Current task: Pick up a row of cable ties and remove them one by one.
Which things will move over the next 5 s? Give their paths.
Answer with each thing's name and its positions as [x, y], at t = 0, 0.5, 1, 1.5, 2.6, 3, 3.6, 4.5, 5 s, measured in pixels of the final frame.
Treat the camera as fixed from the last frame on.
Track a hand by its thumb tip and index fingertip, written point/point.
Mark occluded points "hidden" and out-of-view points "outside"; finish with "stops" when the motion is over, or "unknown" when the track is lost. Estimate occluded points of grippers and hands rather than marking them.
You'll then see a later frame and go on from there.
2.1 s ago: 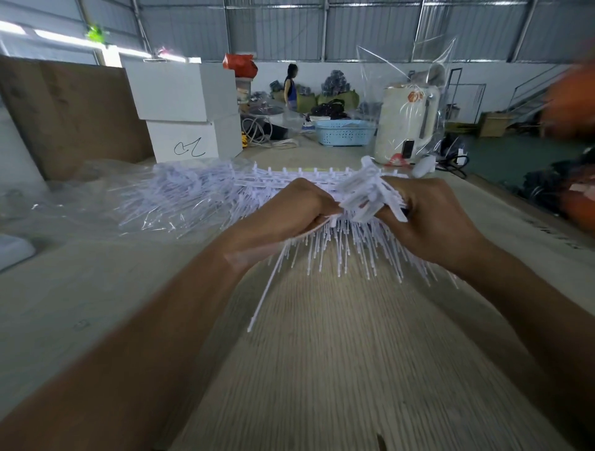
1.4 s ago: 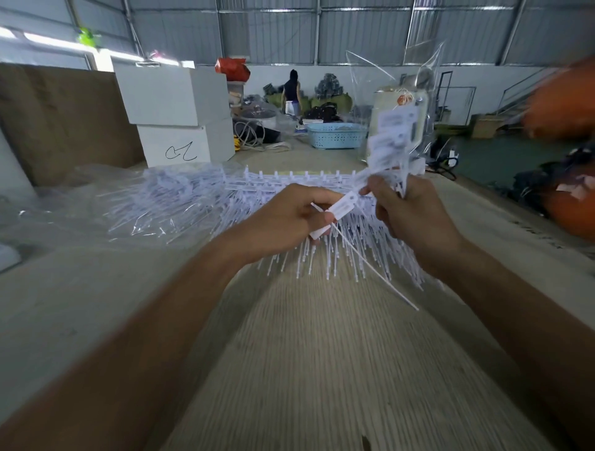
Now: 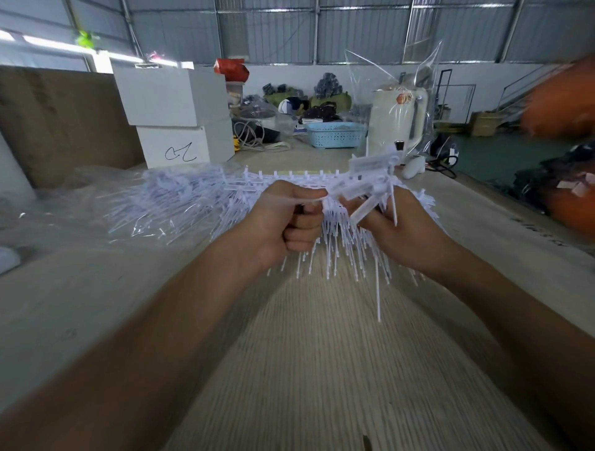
bunch of white tagged cable ties: [374, 182] [388, 161] [363, 177] [378, 169] [423, 165] [398, 166] [142, 169] [149, 178] hidden
clear plastic bag of cable ties: [144, 205] [144, 205] [144, 205] [144, 205] [144, 205] [144, 205] [144, 205] [123, 178] [127, 166]
left hand: [319, 199]/[302, 206] [332, 178]/[318, 206] [326, 183]/[329, 201] [334, 172]/[325, 173] [392, 241]/[392, 259] [373, 217]/[394, 207] [145, 195]/[156, 203] [146, 209]/[151, 211] [190, 171]/[195, 177]
right hand: [347, 201]/[340, 208] [351, 183]/[356, 211] [345, 192]/[342, 224] [350, 180]/[340, 217] [383, 168]/[360, 172] [358, 164]/[333, 184] [206, 204]/[197, 194] [172, 120]/[194, 151] [173, 116]/[177, 120]

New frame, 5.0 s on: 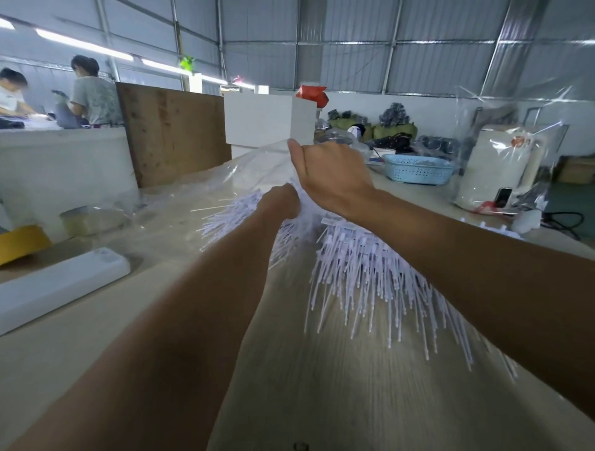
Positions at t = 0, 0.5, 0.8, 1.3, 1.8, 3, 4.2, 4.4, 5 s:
clear plastic bag of cable ties: [244, 193] [248, 218] [311, 250] stops
row of white cable ties: hidden hidden hidden hidden [447, 262] [467, 211] [492, 136] [472, 149] [447, 255]
left hand: [289, 200]/[290, 206] [279, 217]/[278, 215] [303, 239]/[306, 248] [365, 246]/[344, 235] [339, 243]/[328, 240] [330, 218]/[334, 216] [342, 142]/[358, 156] [337, 155]/[344, 169] [302, 145]/[325, 175]
right hand: [299, 149]/[298, 152] [323, 189]/[324, 203] [429, 235]/[420, 236] [536, 282]/[527, 271] [580, 300]/[577, 286] outside outside outside/[569, 237] outside/[577, 267]

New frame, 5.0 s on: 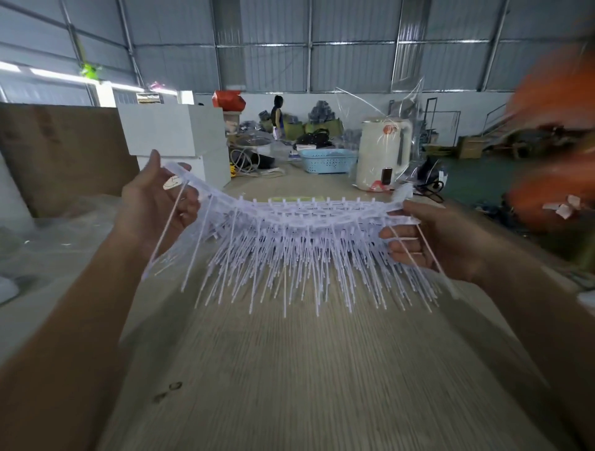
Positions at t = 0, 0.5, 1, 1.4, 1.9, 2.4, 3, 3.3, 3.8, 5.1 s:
row of white cable ties: [293, 221] [289, 224] [300, 256] [316, 250] [307, 263] [297, 267] [284, 275] [280, 274] [288, 280] [288, 279]
left hand: [160, 149]/[186, 172] [163, 160]/[189, 215] [249, 198]/[232, 222] [319, 221]/[325, 217] [333, 209]/[325, 241] [330, 199]/[309, 229] [332, 212]/[333, 227] [333, 219]/[332, 228] [345, 235]/[338, 245] [330, 220]/[316, 244]
right hand: [400, 202]/[384, 216] [398, 222]/[391, 232] [383, 215]/[373, 222] [359, 219]/[350, 227] [359, 222]/[343, 221] [359, 207]/[347, 210] [367, 195]/[360, 188] [367, 202]/[363, 198] [378, 204]/[375, 199] [352, 229]/[351, 242]

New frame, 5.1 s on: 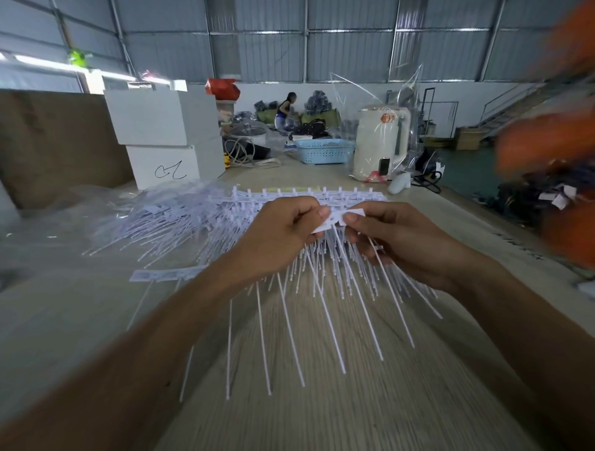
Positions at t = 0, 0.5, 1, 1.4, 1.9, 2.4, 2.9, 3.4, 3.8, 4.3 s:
row of white cable ties: [279, 270] [272, 269] [274, 269] [269, 271] [275, 281] [275, 279] [280, 272] [284, 260] [281, 260] [281, 277]
left hand: [324, 208]/[309, 233] [324, 221]/[319, 241] [329, 221]/[306, 245] [322, 221]/[293, 246] [333, 237]/[334, 236] [335, 232]/[328, 225] [327, 222]/[323, 220] [322, 218]/[313, 237] [320, 213]/[314, 232] [326, 219]/[315, 232]
right hand: [346, 217]/[345, 231] [343, 224]/[337, 222] [340, 222]/[334, 214] [342, 214]/[334, 202] [349, 217]/[332, 194] [335, 220]/[319, 217] [333, 229]/[324, 235] [328, 238]/[329, 237] [328, 230]/[334, 235] [331, 229]/[335, 194]

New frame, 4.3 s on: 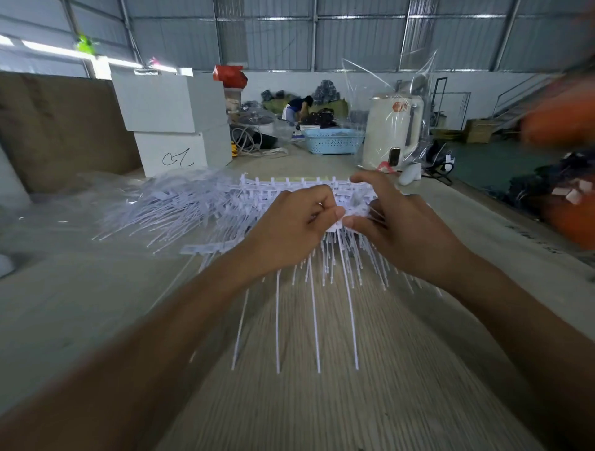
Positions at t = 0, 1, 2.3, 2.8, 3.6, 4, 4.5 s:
row of white cable ties: [293, 265] [300, 252] [295, 244] [302, 233] [303, 254] [294, 261] [296, 260]
bunch of white tagged cable ties: [363, 197] [366, 204] [368, 192] [374, 181] [371, 193] [361, 195] [370, 183]
left hand: [340, 208]/[328, 221] [316, 215]/[343, 209] [335, 211]/[322, 234] [335, 195]/[324, 227] [329, 225]/[340, 237] [346, 221]/[331, 225] [332, 211]/[333, 239]
right hand: [345, 218]/[350, 182] [361, 217]/[376, 233] [347, 213]/[344, 210] [356, 196]/[361, 221] [358, 202]/[365, 216] [350, 198]/[366, 227] [350, 208]/[373, 226]

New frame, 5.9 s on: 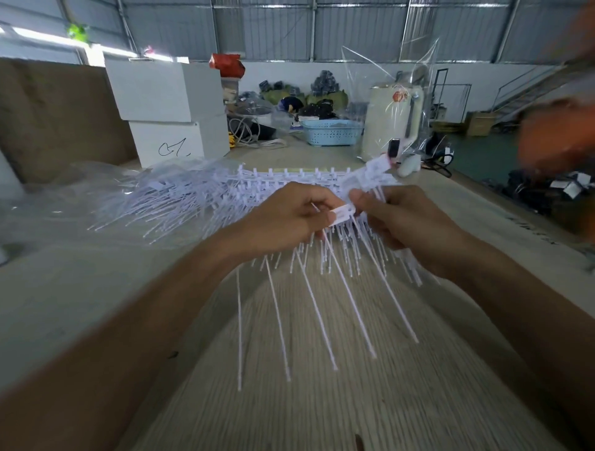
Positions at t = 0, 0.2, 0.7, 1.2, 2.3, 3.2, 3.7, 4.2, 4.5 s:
row of white cable ties: [307, 240] [308, 237] [305, 223] [301, 232] [326, 218] [310, 211] [306, 218] [331, 212] [332, 215]
bunch of white tagged cable ties: [370, 177] [362, 188] [364, 179] [354, 185] [385, 169] [372, 168] [361, 177] [377, 174] [378, 171]
left hand: [331, 215]/[338, 218] [344, 215]/[330, 202] [322, 200]/[304, 219] [327, 206]/[306, 226] [331, 204]/[331, 194] [314, 201]/[308, 219] [321, 220]/[308, 228] [331, 205]/[334, 198] [335, 205]/[326, 205]
right hand: [351, 189]/[361, 218] [335, 210]/[357, 226] [341, 204]/[347, 215] [339, 211]/[362, 219] [346, 177]/[347, 213] [341, 198]/[373, 217] [352, 202]/[370, 220] [353, 177]/[351, 214] [341, 196]/[352, 218]

